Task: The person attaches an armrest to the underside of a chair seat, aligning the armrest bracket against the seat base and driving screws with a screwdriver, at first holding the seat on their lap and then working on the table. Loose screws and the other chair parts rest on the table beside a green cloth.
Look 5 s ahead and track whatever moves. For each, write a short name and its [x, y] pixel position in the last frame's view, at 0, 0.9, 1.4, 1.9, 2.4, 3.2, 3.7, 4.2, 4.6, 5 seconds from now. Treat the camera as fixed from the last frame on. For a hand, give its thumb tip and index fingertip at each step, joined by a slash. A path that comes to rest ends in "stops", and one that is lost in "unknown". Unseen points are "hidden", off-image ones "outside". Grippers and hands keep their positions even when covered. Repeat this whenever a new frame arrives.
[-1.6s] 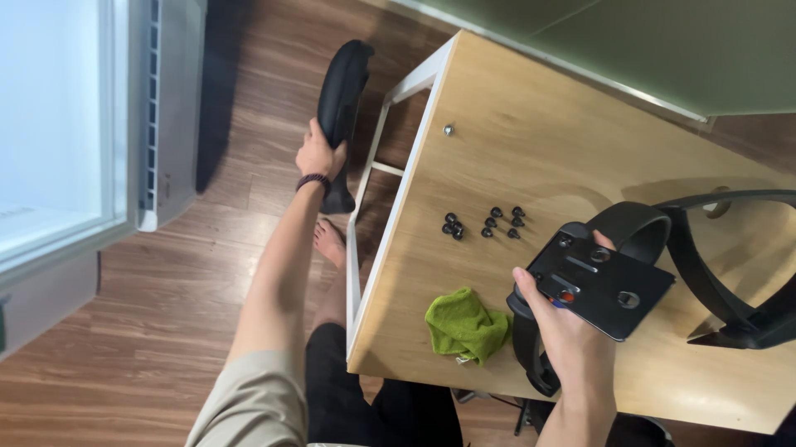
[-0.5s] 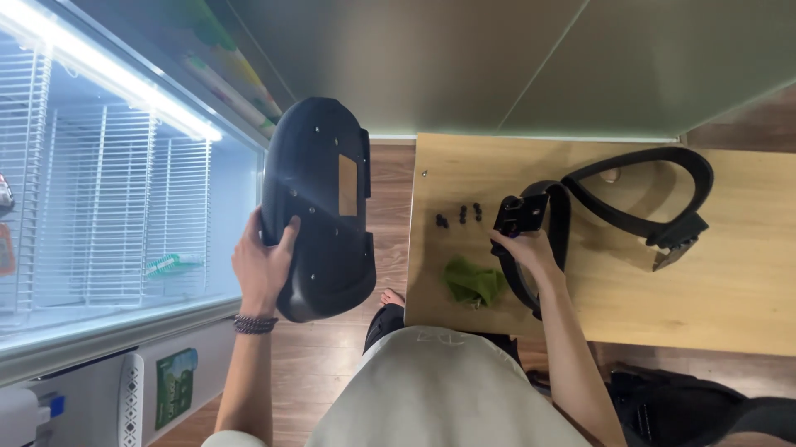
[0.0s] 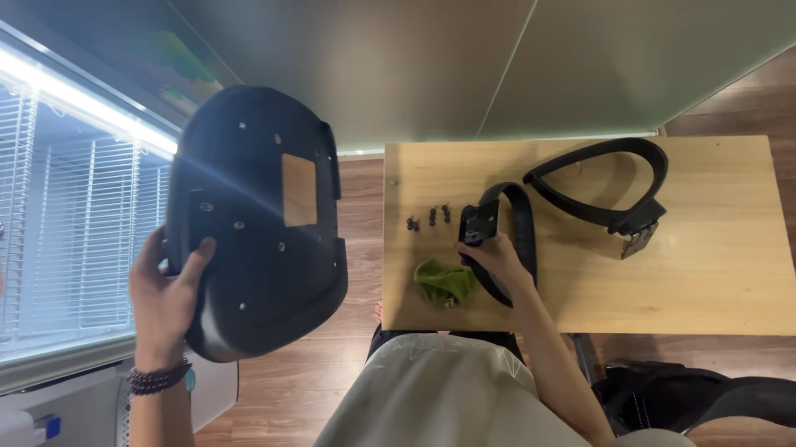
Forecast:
black chair seat: [255, 221] [363, 166] [421, 181] [402, 178] [391, 181] [447, 186] [473, 191] [470, 196] [454, 197] [448, 194]
black loop armrest with bracket: [500, 236] [527, 226] [516, 219] [505, 211] [504, 224] [563, 255] [592, 266] [689, 208] [616, 212] [531, 229]
orange and blue screwdriver: hidden [523, 259] [518, 253] [510, 251] [519, 270] [561, 308] [593, 321] [681, 257] [625, 256] [526, 278]
left hand: [210, 244]/[186, 221] [312, 154]/[297, 112] [385, 172]/[367, 126] [366, 178]/[339, 140] [343, 183]/[327, 158] [377, 177]/[370, 167] [400, 174]/[396, 168] [382, 182]/[386, 178] [366, 197]/[356, 194] [379, 201]/[375, 195]
right hand: [459, 248]/[467, 246] [494, 213]/[504, 221] [495, 207]/[502, 209] [490, 208]/[513, 175] [504, 223]/[528, 189] [546, 256]/[575, 233] [589, 269]/[592, 280] [715, 204]/[705, 192] [594, 201]/[606, 174] [454, 248]/[470, 238]

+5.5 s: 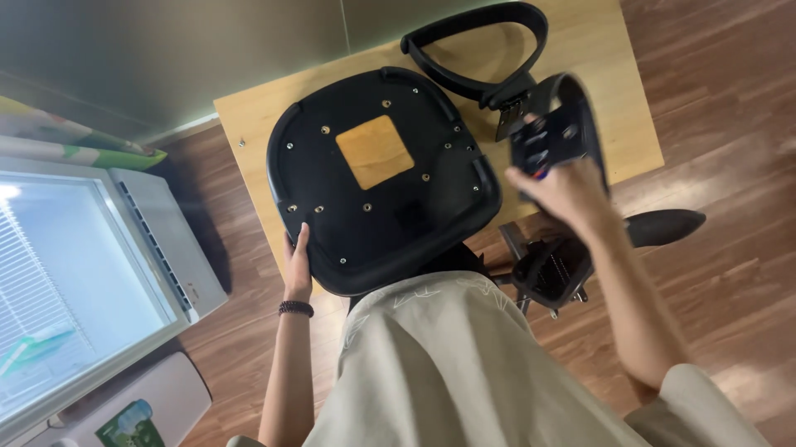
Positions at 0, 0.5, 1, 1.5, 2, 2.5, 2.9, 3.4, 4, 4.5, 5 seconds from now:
black chair seat: [379, 180] [377, 187] [369, 199] [374, 199] [375, 199] [376, 201] [372, 201] [382, 178] [435, 163] [459, 150] [466, 129]
black loop armrest with bracket: [560, 143] [636, 116] [624, 114] [621, 118] [624, 119] [611, 125] stops
black loop armrest with bracket: [479, 56] [479, 56] [479, 56] [479, 56] [479, 56] [479, 56] [479, 74] [494, 30] [338, 107] [304, 149] [313, 169]
orange and blue screwdriver: [540, 175] [624, 149] [612, 153] [612, 156] [621, 158] [546, 103] [526, 109] [578, 51] [460, 52] [402, 106] [388, 128]
left hand: [305, 227]/[304, 219] [298, 231]/[294, 225] [282, 243]/[283, 239] [284, 245]/[286, 242] [283, 243]/[283, 242] [282, 242]/[284, 241] [281, 244]/[279, 243] [302, 213]/[286, 205] [381, 193]/[341, 159] [422, 192]/[397, 167] [420, 179]/[407, 169]
right hand: [509, 175]/[533, 121] [560, 147]/[572, 105] [554, 144]/[568, 105] [549, 153]/[565, 102] [559, 158]/[573, 105] [474, 135]/[474, 82] [476, 141]/[483, 111] [500, 105]/[506, 63] [427, 157]/[394, 121] [397, 188]/[365, 163] [393, 184]/[378, 178]

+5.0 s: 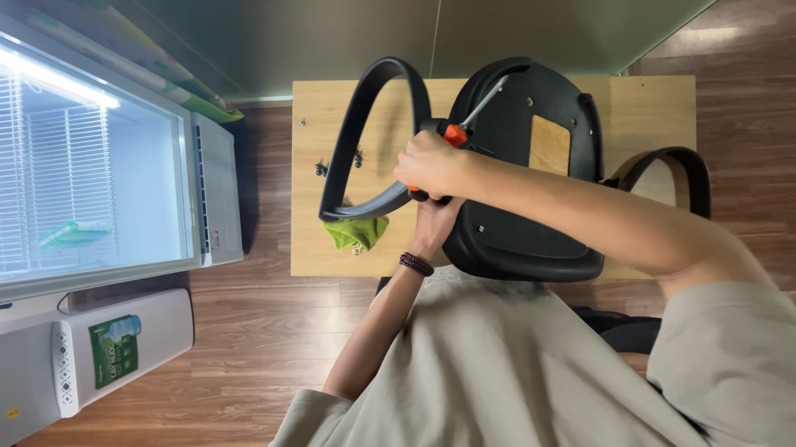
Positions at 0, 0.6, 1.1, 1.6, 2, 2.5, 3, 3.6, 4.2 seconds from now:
black chair seat: [525, 161] [527, 170] [529, 169] [528, 170] [522, 178] [527, 179] [522, 184] [523, 183] [530, 176]
black loop armrest with bracket: [379, 143] [381, 160] [395, 158] [400, 158] [395, 161] [417, 163] [416, 170] stops
orange and blue screwdriver: [455, 134] [448, 135] [457, 122] [451, 119] [487, 128] [533, 208] [477, 151] [473, 106] [485, 101]
left hand: [466, 192]/[457, 180] [464, 187]/[452, 174] [470, 180]/[465, 170] [472, 179]/[465, 167] [464, 181]/[453, 170] [459, 179]/[452, 178] [458, 183]/[450, 178] [461, 183]/[452, 183] [443, 203]/[438, 208]
right hand: [440, 186]/[429, 176] [438, 194]/[416, 176] [438, 190]/[411, 165] [433, 190]/[418, 167] [409, 163]/[402, 125] [505, 204]/[510, 192] [461, 182]/[447, 128] [471, 168]/[451, 137] [475, 169]/[449, 141]

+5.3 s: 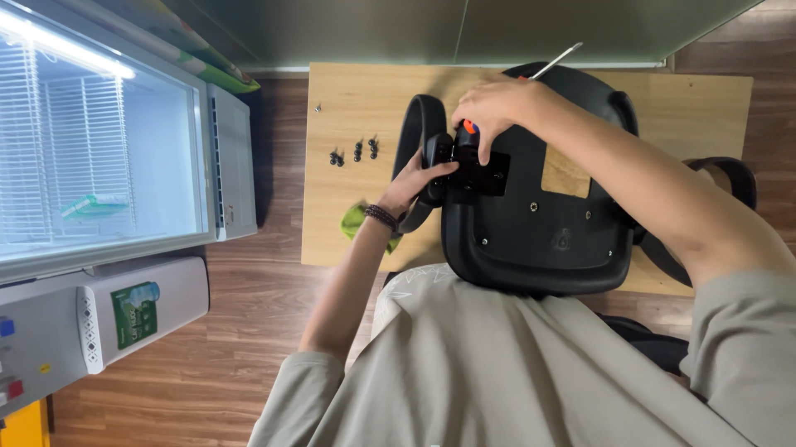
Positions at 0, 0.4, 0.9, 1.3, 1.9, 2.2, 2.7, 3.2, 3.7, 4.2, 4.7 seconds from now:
black loop armrest with bracket: [425, 161] [421, 156] [421, 160] [414, 160] [406, 156] [408, 155] [404, 158] [410, 159] [415, 164] stops
orange and blue screwdriver: [517, 84] [530, 85] [519, 108] [437, 67] [391, 103] [391, 111] [402, 75] [508, 150] [503, 172] [501, 178] [522, 170]
small black screw: [373, 142] [373, 142] [373, 142] [373, 142] hidden hidden hidden [486, 150] [474, 159] [471, 162] [467, 163]
left hand: [455, 165]/[448, 145] [467, 170]/[441, 140] [465, 172]/[445, 147] [464, 166]/[441, 147] [448, 174]/[448, 161] [454, 177]/[451, 162] [455, 169]/[432, 147] [453, 168]/[436, 150] [453, 173]/[436, 153] stops
right hand: [488, 164]/[460, 127] [491, 167]/[464, 124] [491, 169]/[463, 127] [381, 118]/[375, 95] [367, 126]/[366, 128] [362, 127]/[363, 130] [367, 98]/[365, 101] [486, 151]/[494, 147] [475, 161]/[486, 161] [474, 171]/[477, 167] [467, 169]/[475, 162]

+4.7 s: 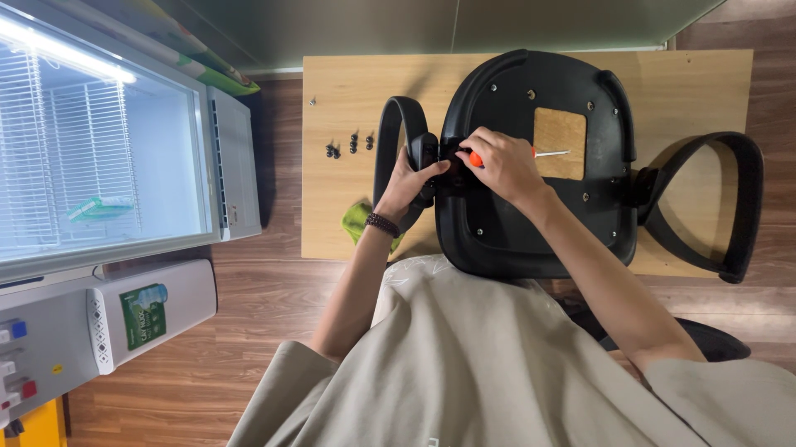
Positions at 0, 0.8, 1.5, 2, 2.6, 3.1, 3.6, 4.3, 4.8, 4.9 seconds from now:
orange and blue screwdriver: [512, 155] [501, 157] [525, 114] [519, 124] [508, 134] [500, 137] [499, 128] [498, 131] [497, 133] [497, 138]
right hand: [457, 157]/[466, 150] [456, 158]/[475, 152] [540, 89]/[552, 75] [531, 102]/[545, 88] [514, 125]/[527, 108] [497, 138]/[509, 98] [517, 123]/[522, 69] [511, 124]/[511, 87] [500, 131]/[514, 84] [511, 135]/[524, 88]

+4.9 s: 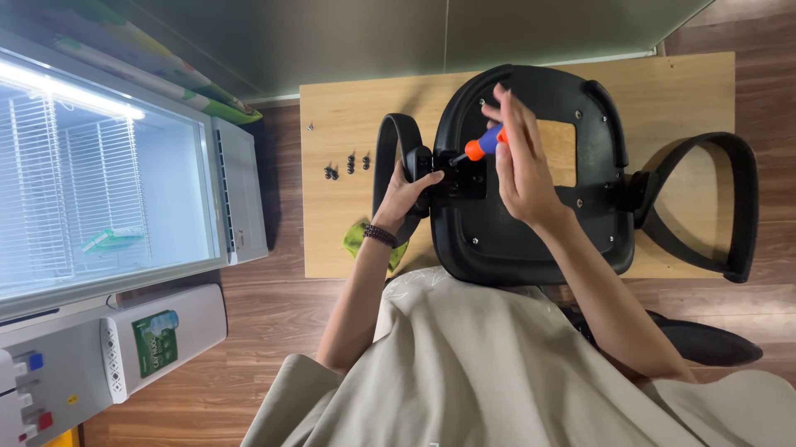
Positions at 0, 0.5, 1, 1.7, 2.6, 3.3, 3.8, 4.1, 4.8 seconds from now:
right hand: [497, 142]/[505, 96] [492, 141]/[500, 100] [488, 138]/[486, 105] [491, 135]/[493, 89] [493, 144]/[495, 94] [496, 138]/[498, 103] [495, 139]/[494, 94] [492, 142]/[492, 97] [492, 142]/[484, 109]

